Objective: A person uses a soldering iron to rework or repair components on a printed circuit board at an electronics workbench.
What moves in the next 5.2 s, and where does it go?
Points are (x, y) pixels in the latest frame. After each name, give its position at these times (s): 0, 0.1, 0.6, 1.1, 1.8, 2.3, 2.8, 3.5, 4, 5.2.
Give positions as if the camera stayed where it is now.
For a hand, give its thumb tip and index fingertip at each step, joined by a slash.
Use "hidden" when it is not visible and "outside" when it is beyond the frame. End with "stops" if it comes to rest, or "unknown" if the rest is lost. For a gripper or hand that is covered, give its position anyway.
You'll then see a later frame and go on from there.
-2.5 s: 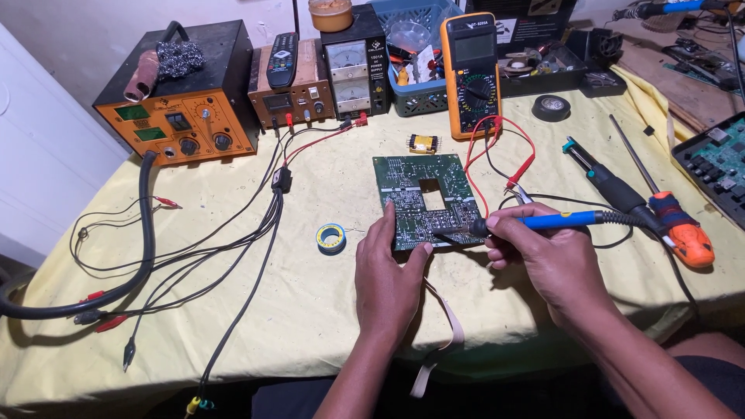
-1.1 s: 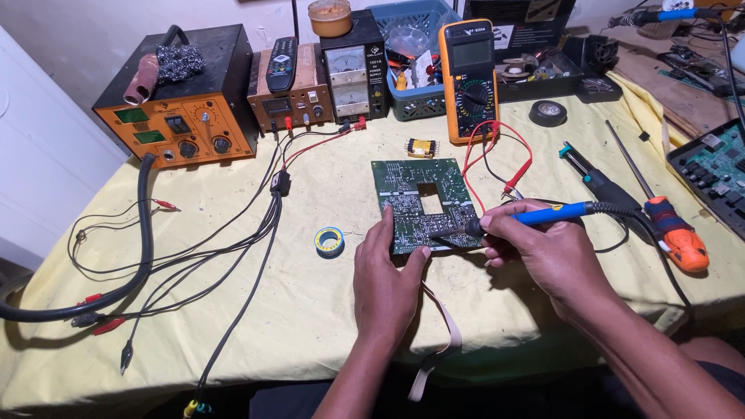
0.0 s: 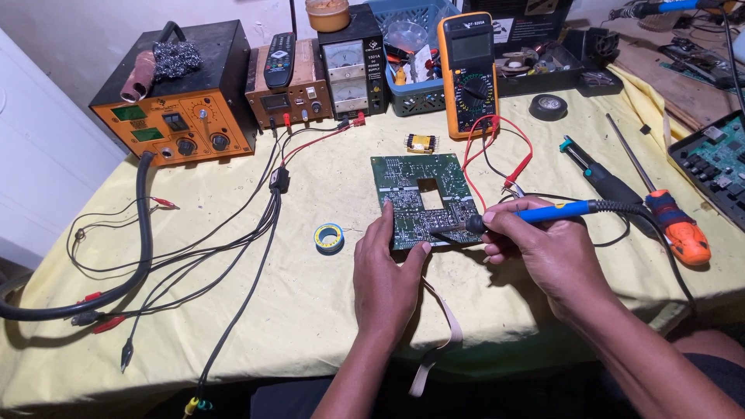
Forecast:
right hand: (483, 220)/(484, 218) (482, 219)/(484, 217) (482, 219)/(484, 216) (490, 215)/(490, 213) (495, 209)/(495, 216) (492, 211)/(494, 215) (492, 212)/(490, 215) stops

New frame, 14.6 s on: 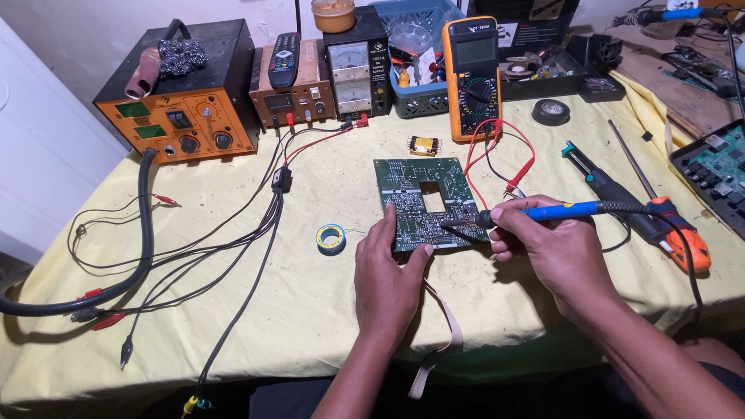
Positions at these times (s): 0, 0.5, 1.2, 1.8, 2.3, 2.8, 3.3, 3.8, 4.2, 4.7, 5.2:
blue soldering iron: (542, 213) (547, 227) (545, 248) (538, 259) (541, 247) (542, 242) (542, 241) (542, 240) (542, 239) (550, 233) (545, 231)
right hand: (493, 209)/(492, 217) (499, 226)/(497, 220) (499, 252)/(493, 230) (498, 261)/(483, 243) (492, 250)/(485, 233) (493, 246)/(487, 226) (493, 243)/(488, 225) (493, 241)/(488, 224) (495, 240)/(491, 224) (502, 228)/(498, 217) (499, 225)/(497, 217)

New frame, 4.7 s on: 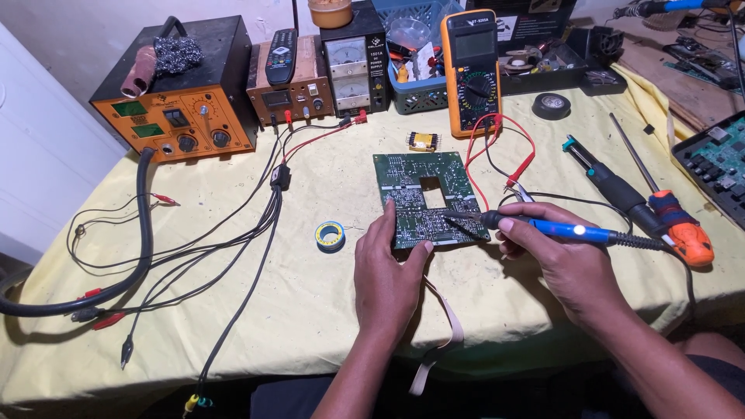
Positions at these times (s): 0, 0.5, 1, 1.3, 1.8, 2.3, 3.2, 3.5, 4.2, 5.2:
blue soldering iron: (551, 228) (546, 226) (544, 225) (544, 220) (541, 223) (540, 225) (542, 223) (544, 222) (534, 224) (529, 224)
right hand: (503, 223)/(498, 212) (499, 221)/(497, 213) (497, 219)/(496, 216) (495, 215)/(495, 215) (496, 219)/(492, 219) (495, 218)/(493, 216) (496, 217)/(494, 214) (498, 216)/(497, 213) (489, 219)/(487, 215) (480, 226)/(480, 214)

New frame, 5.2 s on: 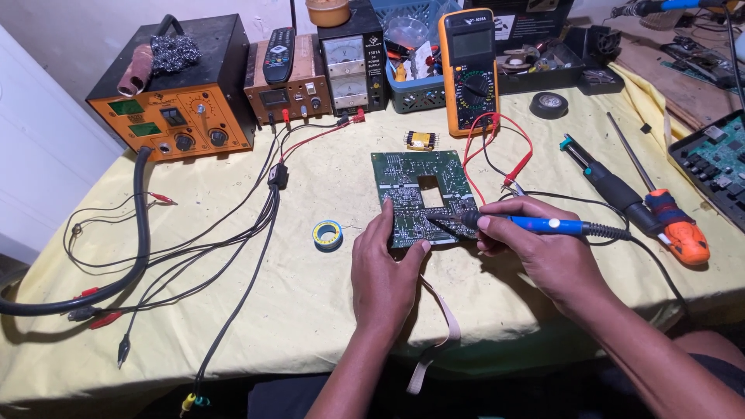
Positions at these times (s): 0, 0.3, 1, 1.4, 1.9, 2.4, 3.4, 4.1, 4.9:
blue soldering iron: (526, 223) (524, 232) (527, 230) (521, 244) (513, 263) (515, 260) (513, 262) (509, 269) (596, 223)
right hand: (477, 225)/(477, 213) (474, 231)/(473, 215) (478, 229)/(478, 216) (480, 243)/(475, 225) (477, 254)/(463, 238) (477, 251)/(465, 234) (476, 255)/(463, 236) (475, 263)/(461, 243) (560, 207)/(563, 198)

